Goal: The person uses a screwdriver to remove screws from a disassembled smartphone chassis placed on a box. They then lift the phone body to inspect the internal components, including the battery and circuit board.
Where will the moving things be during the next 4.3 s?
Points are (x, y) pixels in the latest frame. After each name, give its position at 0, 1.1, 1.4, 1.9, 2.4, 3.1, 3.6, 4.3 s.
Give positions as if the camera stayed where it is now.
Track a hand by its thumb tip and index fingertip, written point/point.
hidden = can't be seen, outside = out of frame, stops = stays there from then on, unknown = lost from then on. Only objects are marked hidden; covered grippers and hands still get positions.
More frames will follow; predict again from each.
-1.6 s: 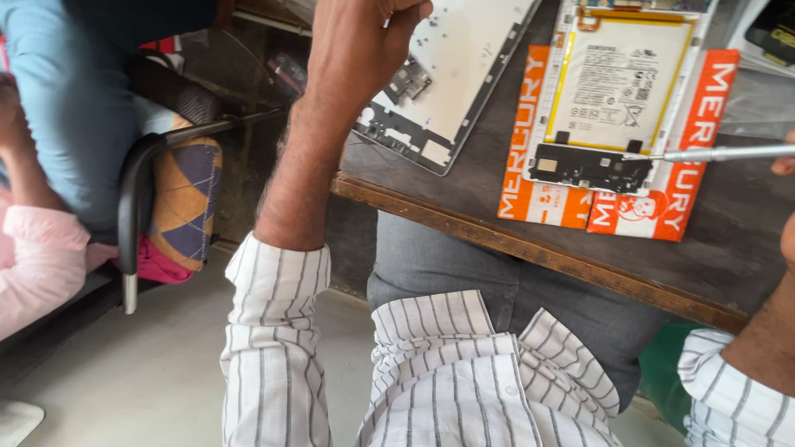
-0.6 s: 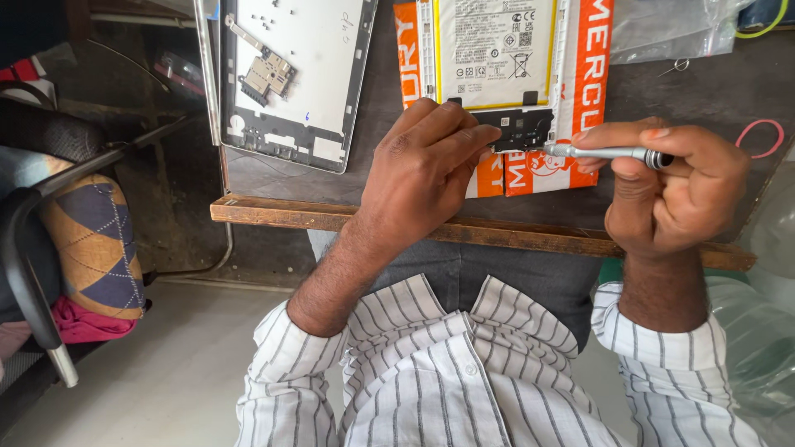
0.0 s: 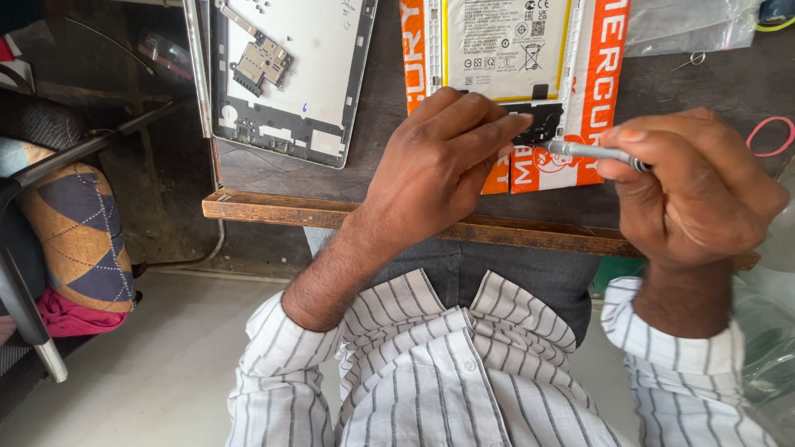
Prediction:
silver precision screwdriver: (590, 151) (576, 132) (576, 129) (618, 129) (580, 142) (569, 139) (581, 146) (685, 115)
left hand: (499, 150)/(528, 115) (550, 159)/(539, 126) (555, 160)/(550, 128) (569, 135)/(587, 112) (524, 142)/(536, 131) (539, 151)/(567, 130) (547, 162)/(558, 132) (529, 143)/(521, 113)
right hand: (602, 156)/(627, 134) (583, 156)/(584, 111) (597, 154)/(582, 115) (660, 143)/(649, 136) (620, 153)/(610, 142) (620, 162)/(589, 138) (564, 162)/(580, 124) (718, 119)/(733, 112)

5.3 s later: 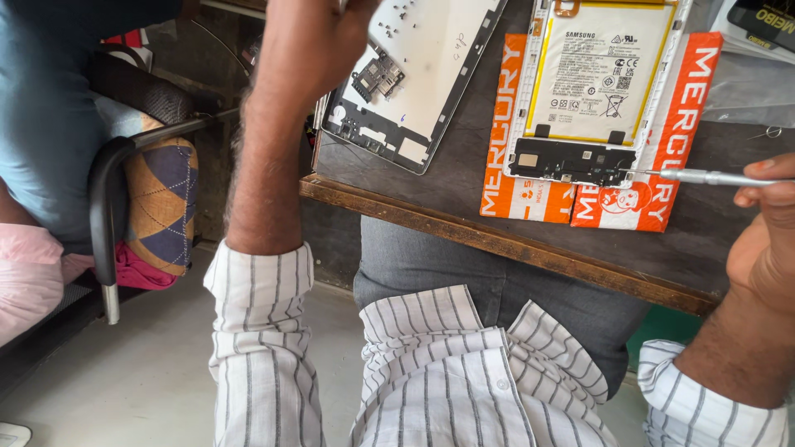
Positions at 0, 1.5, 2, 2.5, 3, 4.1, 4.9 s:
silver precision screwdriver: (720, 179) (705, 202) (687, 197) (651, 173) (653, 171) (648, 173) hidden
left hand: outside (587, 157)/(615, 138) (588, 162)/(621, 143) (631, 190)/(644, 175) (636, 200)/(649, 163) (635, 191)/(637, 159) (632, 188)/(631, 163)
right hand: (774, 197)/(761, 209) (728, 223)/(761, 201) (687, 213)/(729, 188) (670, 214)/(668, 193) (709, 207)/(683, 173) (643, 201)/(698, 169) (695, 198)/(705, 182)

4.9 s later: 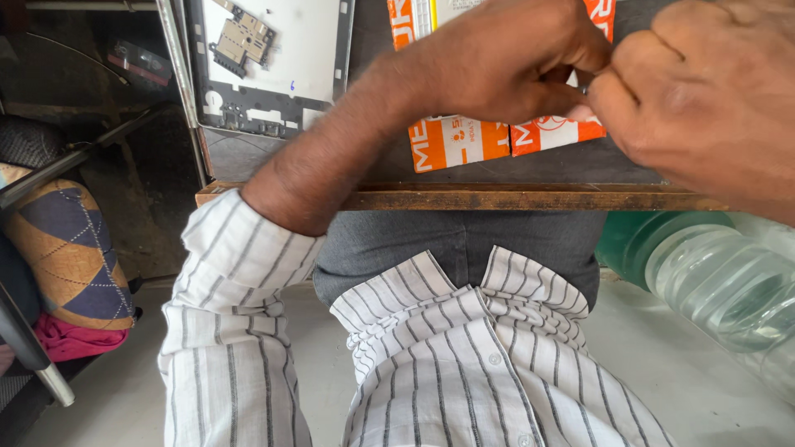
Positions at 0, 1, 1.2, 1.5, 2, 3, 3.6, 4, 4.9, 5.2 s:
silver precision screwdriver: hidden hidden (600, 86) (603, 88) (609, 93) (598, 88) (624, 79) (642, 74) (639, 86) (641, 86)
left hand: (581, 118)/(574, 91) (556, 109)/(569, 105) (590, 114)/(583, 81) (595, 109)/(598, 60) (589, 117)/(589, 84) (596, 118)/(594, 74) (585, 116)/(582, 85) (609, 124)/(596, 72) (613, 88)/(599, 85) (616, 87)/(596, 83)
right hand: (646, 111)/(653, 91) (604, 145)/(603, 136) (591, 121)/(631, 80) (620, 106)/(615, 77) (614, 130)/(610, 94) (606, 110)/(598, 71) (622, 99)/(589, 81) (640, 63)/(661, 42) (693, 52)/(674, 55) (707, 51)/(677, 57)

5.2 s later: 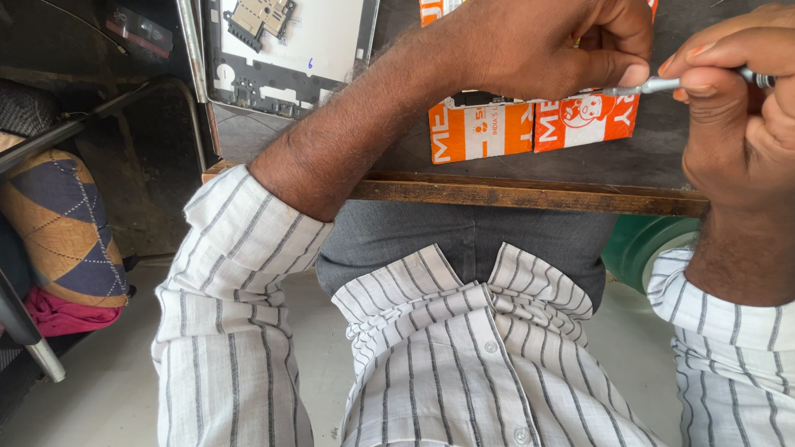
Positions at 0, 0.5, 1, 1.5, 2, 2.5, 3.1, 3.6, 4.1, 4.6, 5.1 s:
silver precision screwdriver: (668, 84) (716, 82) (682, 72) (654, 65) (730, 55) (712, 55) (705, 48) (633, 51) (650, 32) (661, 28) (642, 34)
left hand: (646, 84)/(624, 79) (589, 86)/(603, 67) outside outside outside outside outside (612, 69)/(637, 59) (633, 69)/(631, 23) (627, 55)/(636, 23) (600, 76)/(592, 46)
right hand: (744, 51)/(710, 55) outside/(746, 73) unknown

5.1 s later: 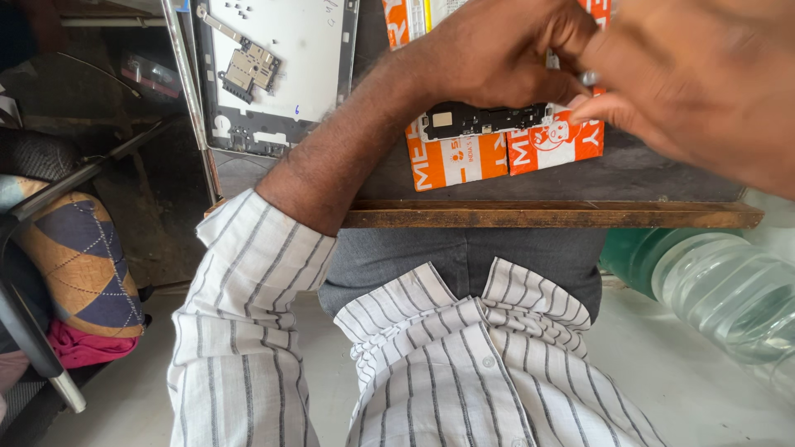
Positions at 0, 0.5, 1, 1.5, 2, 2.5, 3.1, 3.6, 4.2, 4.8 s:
silver precision screwdriver: (589, 78) (593, 71) (648, 63) (680, 65) outside (614, 39) (662, 48) (670, 44) (643, 28) (679, 9)
left hand: (564, 110)/(553, 82) (585, 114)/(586, 80) (614, 30)/(643, 16) (573, 92)/(580, 75) (409, 6)/outside outside (256, 68)/(243, 39) (423, 171)/(401, 123) (419, 163)/(401, 114) (512, 425)/(533, 404)
right hand: (605, 101)/(594, 73) (631, 109)/(628, 66) (686, 80)/(691, 65) (721, 86)/(736, 73) (705, 38)/(720, 26) (645, 65)/(656, 60) (704, 68)/(705, 62) (710, 53)/(713, 53) (654, 50)/(666, 27) (697, 44)/(682, 33)

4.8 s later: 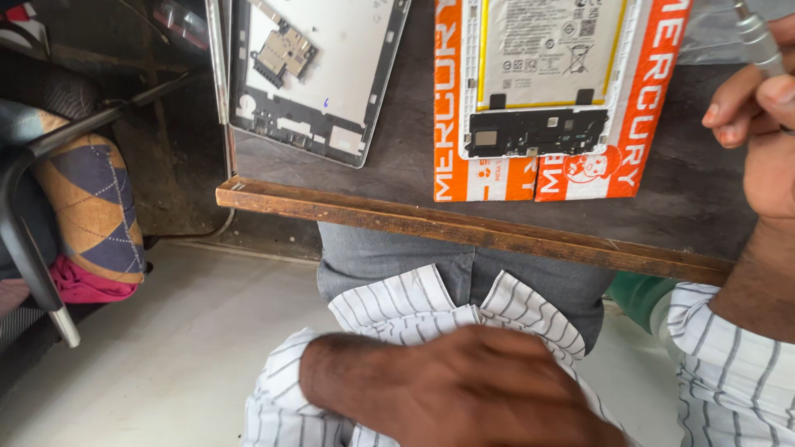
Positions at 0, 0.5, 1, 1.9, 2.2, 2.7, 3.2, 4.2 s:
silver precision screwdriver: (764, 52) (726, 58) (714, 81) (712, 141) stops
left hand: outside/(560, 436) (485, 198)/(488, 200) (498, 216)/(473, 214) (499, 228)/(455, 238) (494, 228)/(447, 242) (514, 234)/(470, 246) (506, 244)/(458, 263) (477, 269)/(425, 261)
right hand: (769, 92)/(754, 78) (719, 87)/(749, 60) (691, 114)/(732, 88) outside outside unknown

